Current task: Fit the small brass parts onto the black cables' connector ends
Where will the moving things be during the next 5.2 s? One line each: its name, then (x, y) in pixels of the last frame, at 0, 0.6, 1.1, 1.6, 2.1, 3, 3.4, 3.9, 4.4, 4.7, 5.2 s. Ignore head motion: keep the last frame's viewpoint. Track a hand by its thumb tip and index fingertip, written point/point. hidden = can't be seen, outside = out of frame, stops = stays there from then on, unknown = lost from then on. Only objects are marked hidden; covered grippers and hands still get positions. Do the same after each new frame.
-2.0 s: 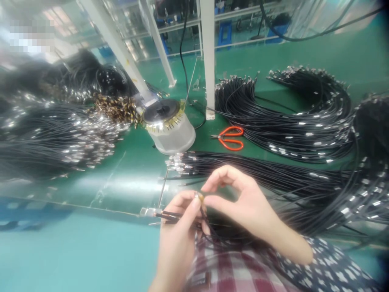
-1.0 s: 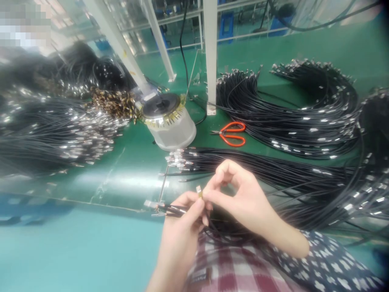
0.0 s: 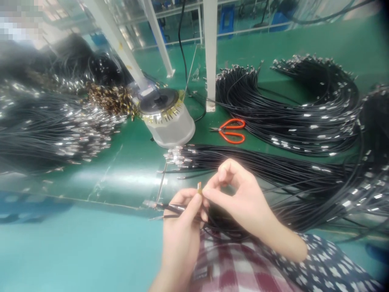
small brass-colored piece: (200, 191) (203, 193) (202, 196) (202, 195) (202, 194) (204, 196) (203, 196) (202, 196) (204, 199) (204, 196) hidden
left hand: (203, 194)/(201, 198) (205, 195)/(204, 203) (209, 202)/(201, 204) (208, 200)/(207, 205) (208, 197)/(210, 205) (206, 197)/(211, 210) (208, 194)/(208, 211) (209, 198)/(210, 208) (213, 200)/(208, 211) (215, 209)/(209, 210) (214, 205)/(210, 212)
right hand: (207, 191)/(225, 184) (203, 189)/(220, 181) (204, 195)/(223, 182) (204, 198)/(216, 179) (200, 192)/(209, 181) (194, 185)/(210, 195) (195, 185)/(207, 197) (193, 186)/(206, 200) (195, 187)/(207, 201) (195, 185)/(212, 198) (194, 199)/(207, 204)

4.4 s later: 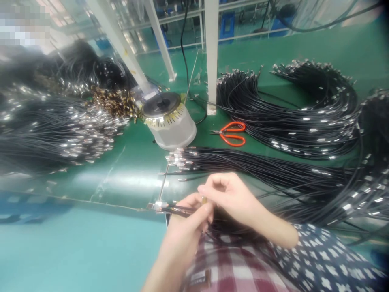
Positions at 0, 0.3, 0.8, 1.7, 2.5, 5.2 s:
bunch of black cables with metal connectors: (179, 211) (179, 214) (179, 213) (193, 194) (184, 206) hidden
left hand: (214, 202)/(209, 212) (216, 211)/(210, 211) (215, 207)/(211, 214) (212, 190)/(213, 200) (212, 193)/(211, 200) unknown
right hand: (196, 188)/(208, 202) (197, 186)/(213, 200) (196, 200)/(208, 206) (220, 236)/(213, 242) (200, 178)/(212, 191) unknown

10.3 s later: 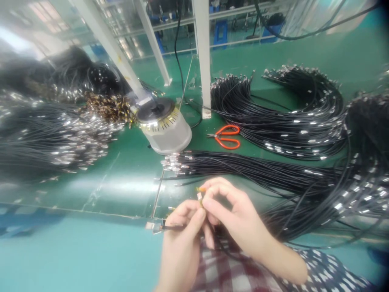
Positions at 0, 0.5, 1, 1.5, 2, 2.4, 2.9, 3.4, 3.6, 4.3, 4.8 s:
bunch of black cables with metal connectors: (174, 227) (176, 227) (176, 223) (172, 217) (172, 203) (180, 211) (180, 213) (179, 215) (180, 215) (180, 216) (173, 217)
small brass-colored piece: (198, 190) (201, 186) (193, 189) (202, 171) (208, 174) (209, 175) (207, 200) (205, 203) stops
left hand: (206, 206)/(209, 218) (211, 209)/(208, 213) (213, 215)/(210, 225) (199, 208)/(205, 200) (197, 201)/(195, 201) (215, 205)/(215, 211) (209, 203)/(204, 210) (211, 206)/(206, 216) (211, 207)/(207, 217) (211, 208)/(206, 218) (202, 200)/(206, 215)
right hand: (205, 200)/(209, 210) (205, 201)/(207, 209) (204, 214)/(204, 213) (207, 206)/(200, 210) (219, 200)/(208, 186) (217, 184)/(213, 177) (206, 200)/(215, 188) (203, 202)/(213, 189) stops

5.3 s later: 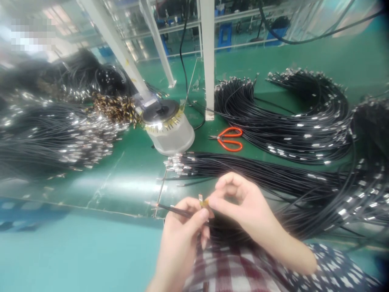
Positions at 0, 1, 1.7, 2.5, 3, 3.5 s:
left hand: (212, 209)/(201, 215) (215, 211)/(208, 217) (214, 208)/(214, 217) (192, 198)/(194, 197) (186, 206)/(186, 201) (199, 210)/(197, 211)
right hand: (209, 200)/(219, 191) (209, 201)/(221, 192) (205, 204)/(212, 189) (207, 199)/(207, 201) (214, 231)/(203, 224) (218, 237)/(221, 237)

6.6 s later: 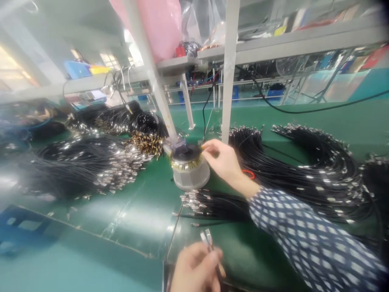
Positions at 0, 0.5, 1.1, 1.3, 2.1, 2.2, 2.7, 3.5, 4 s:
bunch of black cables with metal connectors: hidden (217, 251) (217, 255) (217, 257) (219, 256) (219, 256) (219, 257) (217, 268) (218, 265)
small brass-colored piece: (201, 148) (221, 229) (221, 229) (220, 230) (219, 230) (219, 230) (219, 231) (223, 237) (222, 231)
right hand: (204, 158)/(202, 153) (225, 242)/(232, 251) (224, 250)/(228, 254) (224, 248)/(229, 255) (223, 247)/(229, 255) (222, 246)/(229, 254) (223, 246)/(228, 256) (224, 244)/(228, 257) (224, 246)/(228, 253)

